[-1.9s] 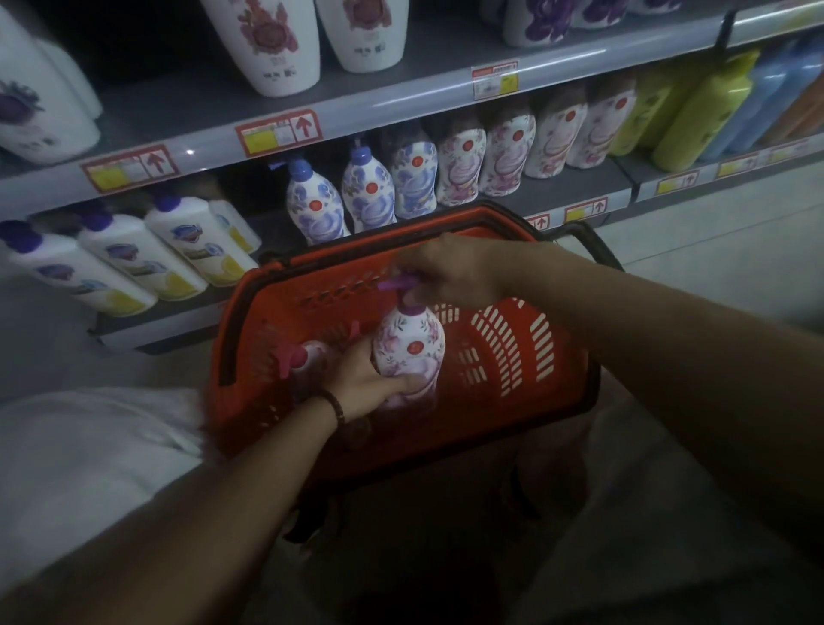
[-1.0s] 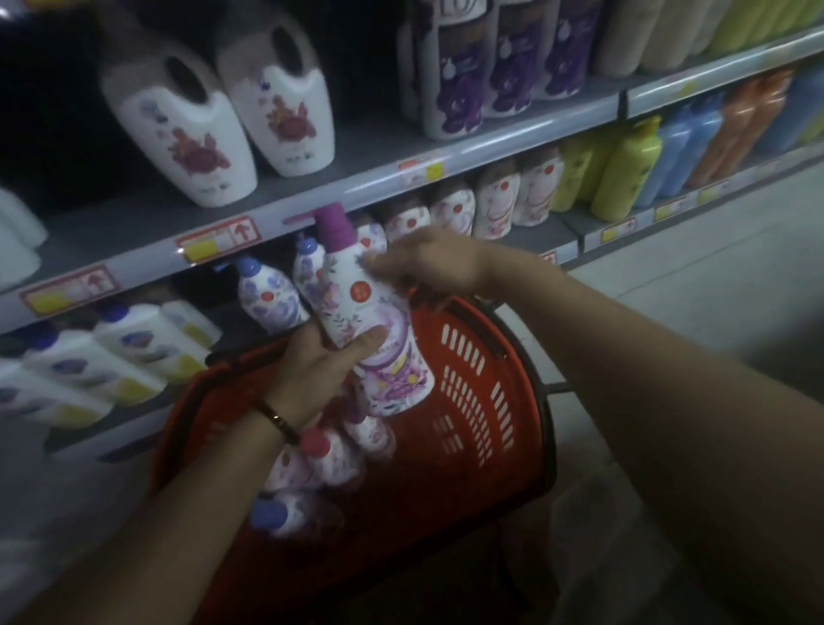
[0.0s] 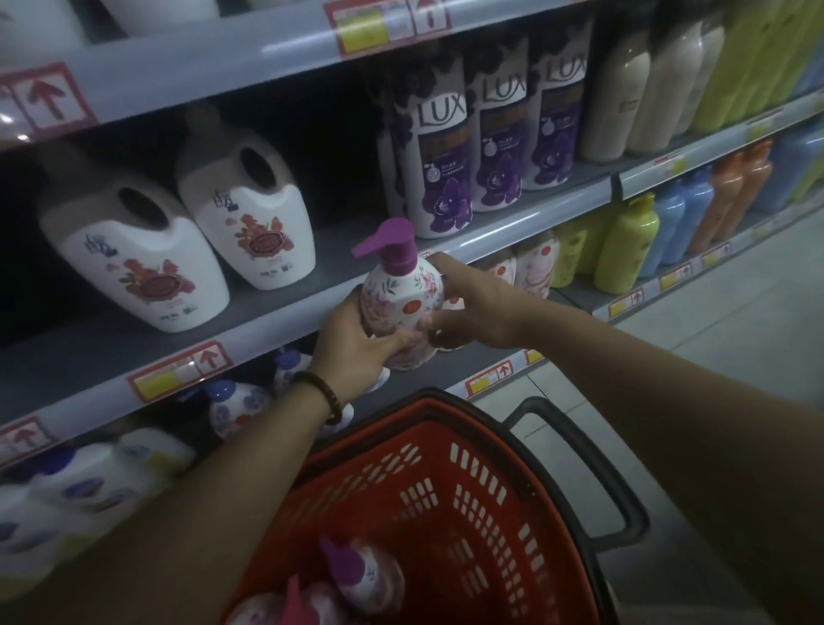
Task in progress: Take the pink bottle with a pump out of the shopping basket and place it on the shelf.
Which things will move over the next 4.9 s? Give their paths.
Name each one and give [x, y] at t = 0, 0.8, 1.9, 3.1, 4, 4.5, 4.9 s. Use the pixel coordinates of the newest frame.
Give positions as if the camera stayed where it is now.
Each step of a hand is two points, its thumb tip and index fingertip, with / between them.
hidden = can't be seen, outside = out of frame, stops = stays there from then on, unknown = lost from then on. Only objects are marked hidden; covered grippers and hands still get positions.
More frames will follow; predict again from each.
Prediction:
floral bottle with purple pump: [402, 303] [429, 340] [416, 347] [418, 345] [411, 346] stops
left hand: [419, 335]/[396, 297] [432, 363]/[422, 343] [414, 365]/[402, 348] [419, 360]/[404, 364] [357, 390]/[363, 386] [285, 520]/[294, 509] [285, 571]/[289, 549]
right hand: [431, 320]/[419, 277] [443, 356]/[435, 319] [431, 360]/[424, 326] [427, 349]/[441, 327] [399, 377]/[397, 369] [321, 512]/[333, 495] [313, 574]/[332, 518]

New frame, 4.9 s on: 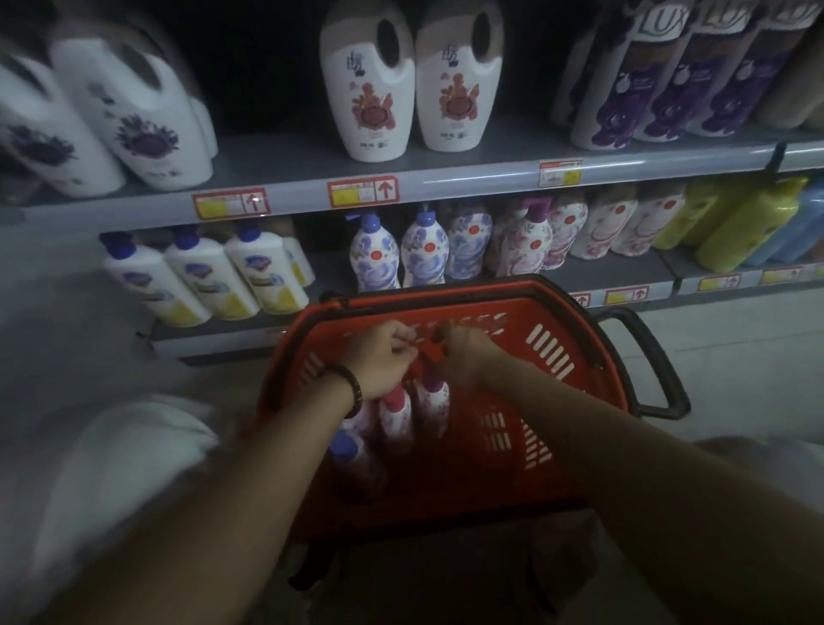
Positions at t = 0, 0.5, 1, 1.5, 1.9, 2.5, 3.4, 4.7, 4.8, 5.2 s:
floral bottle with purple pump: [433, 402] [429, 407] [428, 406] [435, 412] [438, 421] [437, 407] [466, 369] [615, 202] [622, 200] [618, 217]
left hand: [411, 349]/[413, 339] [397, 378]/[413, 368] [398, 389]/[414, 396] [407, 390]/[423, 391] [404, 403]/[415, 393] [448, 430]/[435, 380] [478, 380]/[473, 338] [633, 212]/[619, 181] [646, 211]/[625, 176] [638, 236]/[615, 203]
right hand: [424, 362]/[438, 338] [419, 391]/[435, 373] [433, 400]/[432, 372] [452, 410]/[439, 367] [444, 398]/[441, 380] [456, 364]/[447, 347] [480, 278]/[473, 274] [646, 217]/[636, 194] [648, 217]/[638, 192] [634, 239]/[632, 200]

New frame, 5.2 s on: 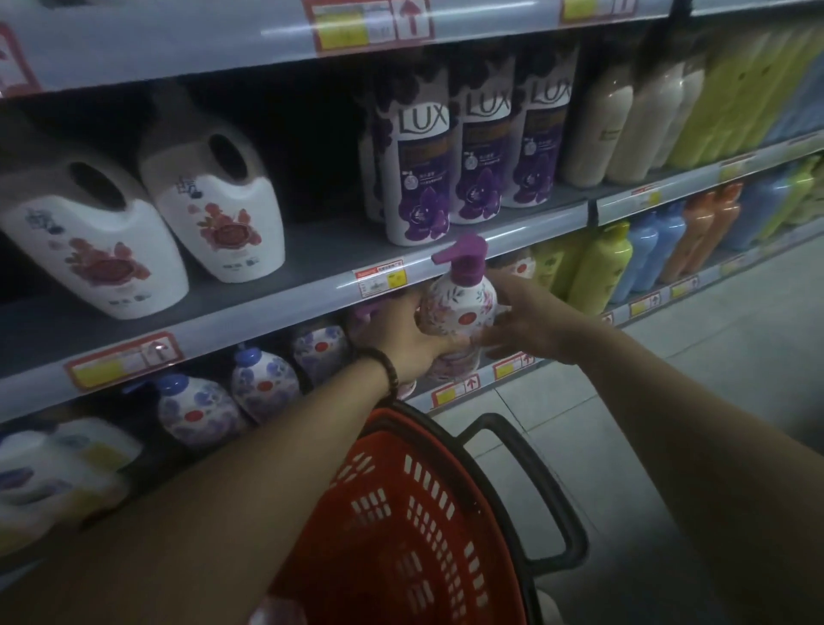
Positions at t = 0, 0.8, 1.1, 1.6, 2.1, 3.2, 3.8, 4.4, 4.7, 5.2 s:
floral bottle with purple pump: [457, 313] [453, 323] [444, 334] [446, 332] [437, 326] [438, 321] [424, 339] stops
left hand: [474, 339]/[446, 302] [452, 335]/[426, 332] [445, 354]/[430, 363] [447, 345]/[434, 372] [445, 349]/[433, 373] [453, 342]/[448, 362] [404, 339]/[412, 354] [272, 442]/[278, 445] [178, 547]/[181, 548] outside
right hand: [476, 339]/[461, 296] [461, 346]/[456, 306] [459, 350]/[452, 316] [462, 352]/[455, 320] [454, 348]/[456, 317] [462, 332]/[472, 347] [409, 342]/[417, 363] [286, 445]/[304, 460] [228, 541]/[252, 550] outside/[247, 608]

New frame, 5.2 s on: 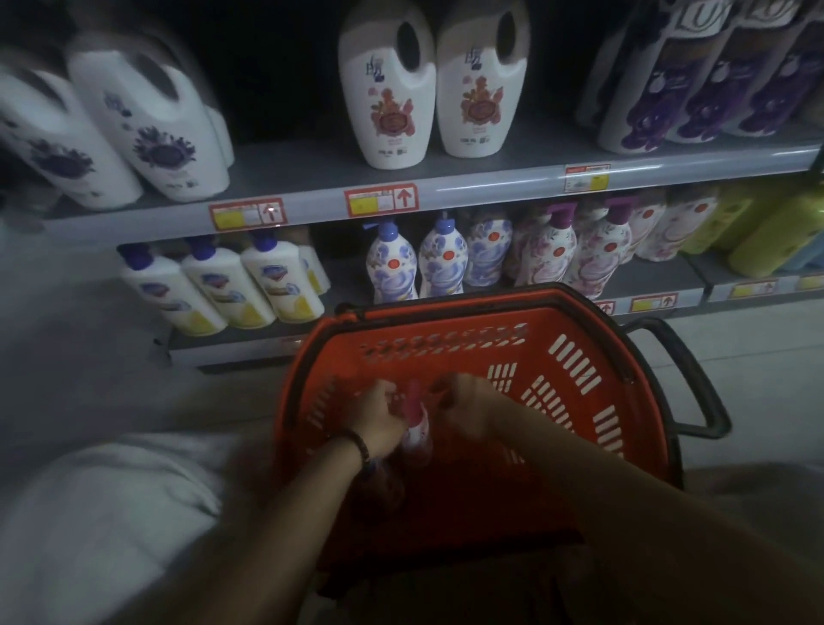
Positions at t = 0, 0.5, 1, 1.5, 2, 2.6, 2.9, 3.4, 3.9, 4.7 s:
floral bottle with pink pump: [415, 427] [417, 428] [427, 422] [438, 428] [448, 399] [503, 382] [548, 361] [613, 291] [682, 226] [704, 219]
left hand: [418, 417]/[399, 404] [415, 415]/[426, 409] [418, 429]/[426, 411] [410, 421]/[407, 390] [451, 449]/[425, 401] [516, 419]/[504, 378] [571, 400]/[550, 354] [644, 313]/[605, 271] [714, 254]/[662, 210] [701, 243]/[666, 218]
right hand: [427, 409]/[429, 398] [408, 427]/[416, 411] [418, 410]/[440, 402] [450, 393]/[459, 388] [469, 353]/[479, 344] [532, 305]/[523, 292] [583, 273]/[571, 261] [658, 251]/[655, 239] [699, 242]/[687, 219] [705, 243]/[704, 217]

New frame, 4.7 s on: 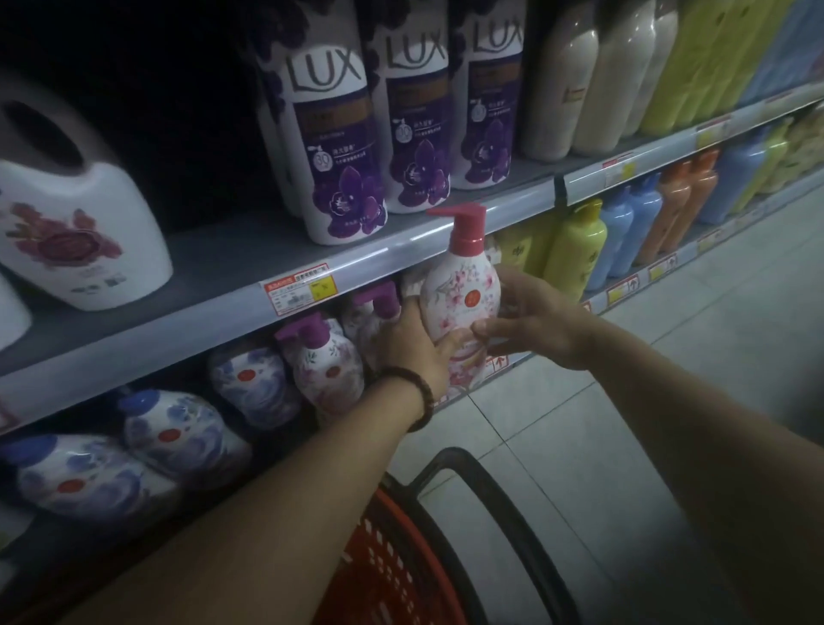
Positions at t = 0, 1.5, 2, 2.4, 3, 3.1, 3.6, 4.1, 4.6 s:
floral bottle with pink pump: [460, 302] [452, 311] stops
left hand: [473, 326]/[432, 301] [471, 359]/[455, 355] unknown
right hand: [477, 325]/[469, 290] [467, 329]/[460, 299] [457, 331]/[455, 311] [460, 333]/[458, 317] [472, 344]/[481, 320] [467, 337]/[475, 322] [391, 335]/[400, 349] [97, 561]/[178, 494] outside

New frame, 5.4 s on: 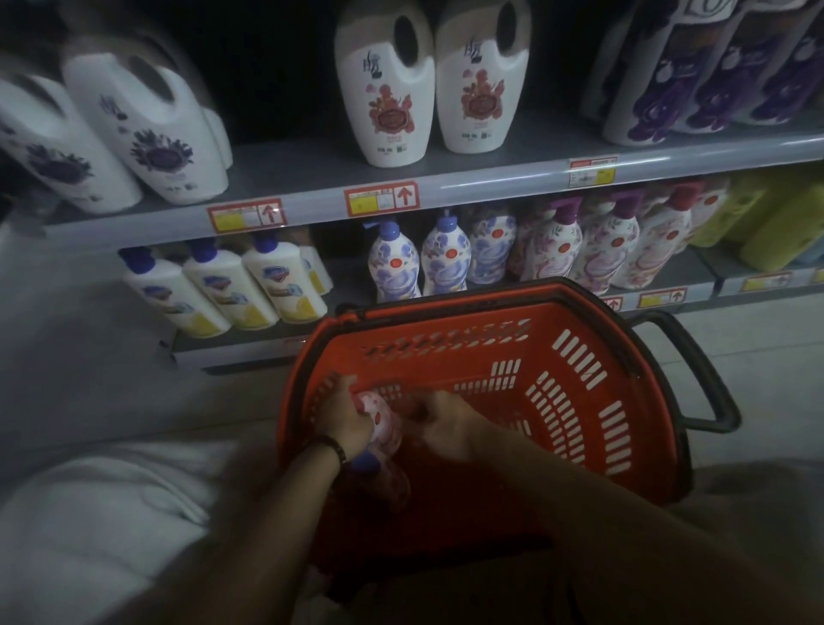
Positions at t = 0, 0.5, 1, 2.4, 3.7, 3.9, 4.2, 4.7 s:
floral bottle with pink pump: [375, 419] [380, 420] [381, 423] [469, 395] [581, 348] [618, 327] [660, 301] [771, 195]
left hand: [358, 414]/[356, 383] [367, 406]/[371, 401] [367, 416]/[381, 399] [474, 392]/[484, 378] [581, 381]/[565, 314] [627, 374]/[602, 300] [671, 332]/[649, 270] [796, 227]/[751, 176]
right hand: [392, 422]/[398, 419] [416, 429]/[412, 424] [425, 432]/[419, 429] [451, 446]/[477, 381] [578, 363]/[591, 312] [609, 338]/[623, 290] [661, 303]/[671, 268] [768, 192]/[781, 175]

